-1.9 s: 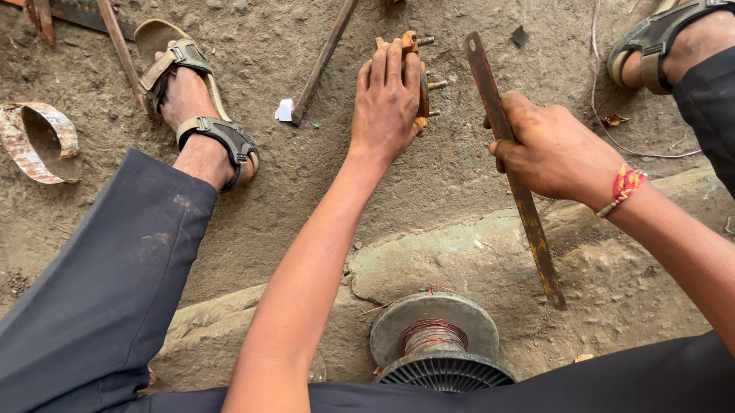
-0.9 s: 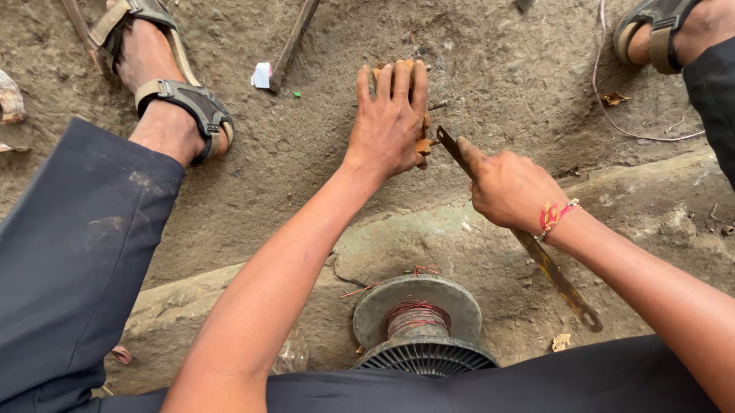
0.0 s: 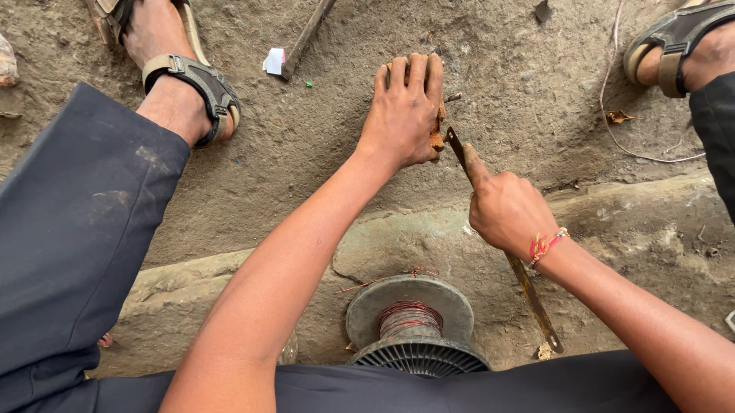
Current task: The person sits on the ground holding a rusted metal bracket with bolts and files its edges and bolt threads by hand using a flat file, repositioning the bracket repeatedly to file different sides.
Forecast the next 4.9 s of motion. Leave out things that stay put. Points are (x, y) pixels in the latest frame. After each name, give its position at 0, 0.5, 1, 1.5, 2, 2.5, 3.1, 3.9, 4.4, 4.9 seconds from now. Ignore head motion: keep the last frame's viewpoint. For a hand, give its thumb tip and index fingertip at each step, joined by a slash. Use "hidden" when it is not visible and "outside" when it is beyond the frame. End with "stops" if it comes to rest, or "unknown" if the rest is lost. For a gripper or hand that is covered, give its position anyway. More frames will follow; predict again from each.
flat metal file (hacksaw blade): (504, 240) (504, 241) (503, 241) (503, 240) (467, 216) (471, 202) (492, 235) (474, 199) (522, 275) (501, 242)
left hand: (428, 130)/(429, 54) (431, 135)/(431, 54) (432, 129)/(430, 54) (435, 130)/(430, 55) (437, 141)/(428, 45) (433, 114)/(433, 51) (445, 146)/(427, 42) (437, 120)/(438, 74) (432, 142)/(432, 68) (425, 134)/(433, 65)
right hand: (480, 195)/(471, 142) (480, 196)/(471, 144) (481, 197)/(471, 145) (482, 199)/(472, 144) (465, 199)/(463, 140) (460, 170)/(460, 143) (475, 186)/(469, 138) (461, 170)/(457, 159) (492, 208)/(472, 175) (474, 187)/(463, 152)

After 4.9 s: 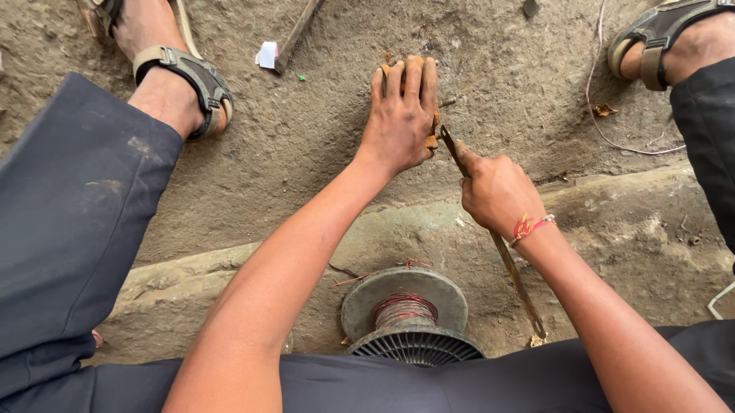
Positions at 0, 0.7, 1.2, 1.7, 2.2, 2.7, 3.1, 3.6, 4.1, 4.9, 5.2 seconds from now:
rusty metal bracket with bolts: (418, 108) (420, 110) (417, 95) (417, 105) (417, 92) (418, 93) (420, 102) (416, 87) (415, 88) (416, 96) (411, 73)
flat metal file (hacksaw blade): (494, 232) (479, 210) (497, 226) (481, 188) (511, 242) (504, 223) (495, 190) (523, 245) (502, 211) (499, 159) (498, 179)
left hand: (418, 127)/(425, 59) (429, 114)/(428, 64) (435, 130)/(419, 38) (425, 117)/(423, 56) (425, 126)/(415, 35) (432, 134)/(418, 38) (414, 105)/(425, 48) (432, 135)/(415, 32) (431, 134)/(415, 30) (425, 108)/(418, 40) (426, 116)/(412, 8)
right hand: (466, 179)/(456, 145) (462, 164)/(446, 141) (475, 172)/(464, 130) (467, 150)/(446, 131) (483, 184)/(470, 148) (476, 169)/(465, 136) (470, 142)/(445, 122) (493, 180)/(479, 145) (476, 161)/(467, 120) (474, 130)/(468, 130) (473, 126)/(459, 102)

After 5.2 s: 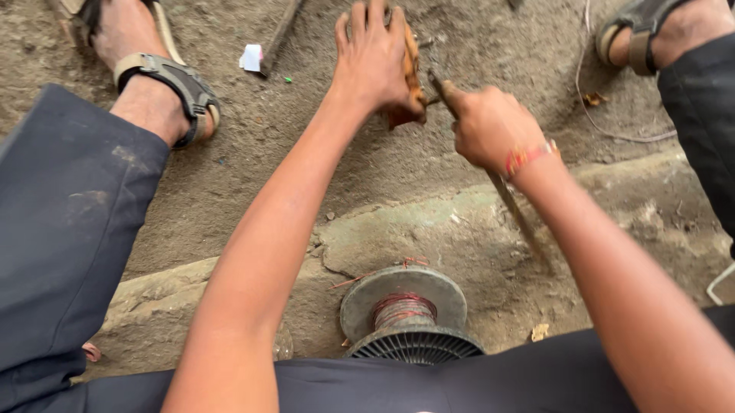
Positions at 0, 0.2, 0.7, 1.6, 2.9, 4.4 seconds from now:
rusty metal bracket with bolts: (399, 69) (393, 45) (394, 29) outside outside (391, 76)
flat metal file (hacksaw blade): (491, 172) (473, 152) (454, 137) (460, 109) (451, 18) hidden
left hand: (417, 112)/(397, 3) (411, 55)/(381, 14) (377, 26)/outside outside outside (396, 77)/(391, 31)
right hand: (463, 120)/(449, 96) (457, 109)/(444, 57) (451, 82)/(447, 26) (455, 56)/outside outside (639, 202)/(691, 79)

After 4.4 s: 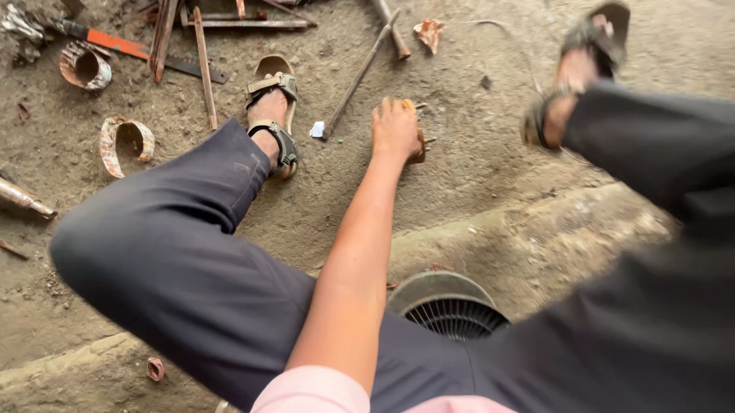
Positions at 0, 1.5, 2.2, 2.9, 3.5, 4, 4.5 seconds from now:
rusty metal bracket with bolts: (410, 131) (416, 161) (424, 176) (419, 148) (423, 154) (427, 160) (428, 160)
flat metal file (hacksaw blade): hidden (500, 205) (515, 222) (500, 195) (496, 185) (494, 186) (497, 193)
left hand: (414, 130)/(407, 104) (430, 181)/(411, 128) (420, 193)/(408, 154) (421, 176)/(403, 121) (429, 171)/(420, 132) (448, 189)/(417, 132) (451, 186)/(420, 135)
right hand: (546, 115)/(542, 51) (480, 197)/(469, 168) (490, 213)/(477, 186) (481, 190)/(469, 156) (475, 175)/(464, 151) (468, 176)/(453, 157) (471, 180)/(452, 160)

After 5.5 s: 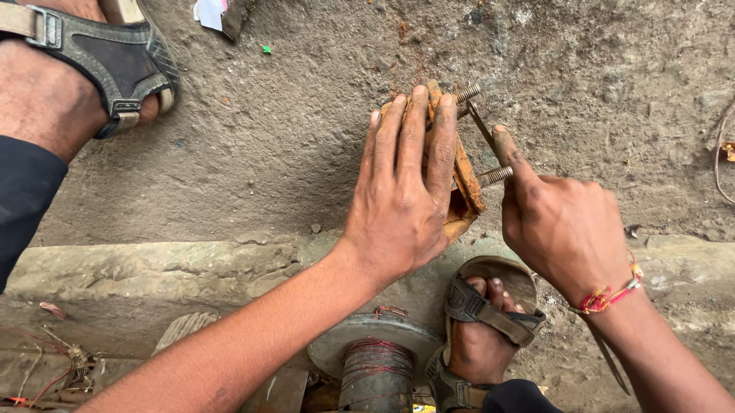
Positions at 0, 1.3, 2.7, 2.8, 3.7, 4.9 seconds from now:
rusty metal bracket with bolts: (439, 158) (439, 156) (439, 155) (438, 154) (439, 142) (445, 160)
flat metal file (hacksaw blade): (547, 245) (535, 231) (543, 246) (543, 243) (498, 189) (545, 254)
left hand: (450, 195)/(439, 98) (457, 194)/(441, 96) (467, 202)/(442, 90) (462, 202)/(442, 88) (460, 185)/(424, 70) (478, 185)/(449, 122)
right hand: (509, 186)/(502, 133) (511, 179)/(490, 110) (507, 179)/(498, 128) (506, 178)/(497, 124) (484, 150)/(486, 77) (510, 186)/(517, 112)

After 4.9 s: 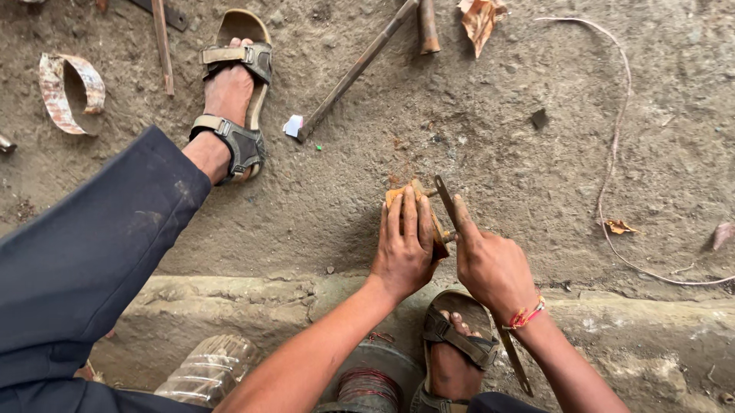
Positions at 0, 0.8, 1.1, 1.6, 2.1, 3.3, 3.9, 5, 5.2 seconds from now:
rusty metal bracket with bolts: (419, 223) (421, 223) (421, 222) (416, 217) (417, 216) (420, 214) (418, 204) stops
flat metal file (hacksaw blade): (483, 286) (483, 285) (484, 283) (484, 283) (495, 292) (491, 294) (496, 241) (480, 227) (483, 226)
left hand: (444, 243)/(419, 198) (441, 239)/(421, 196) (439, 237)/(421, 196) (435, 239)/(413, 180) (430, 232)/(413, 176) (430, 235)/(414, 173) (432, 234)/(407, 158) (436, 235)/(406, 155) (437, 238)/(405, 154)
right hand: (459, 239)/(458, 194) (458, 240)/(450, 197) (459, 240)/(449, 197) (457, 240)/(445, 188) (470, 244)/(452, 196) (467, 250)/(461, 202) (470, 212)/(460, 169) (462, 208)/(433, 170) (467, 212)/(441, 175)

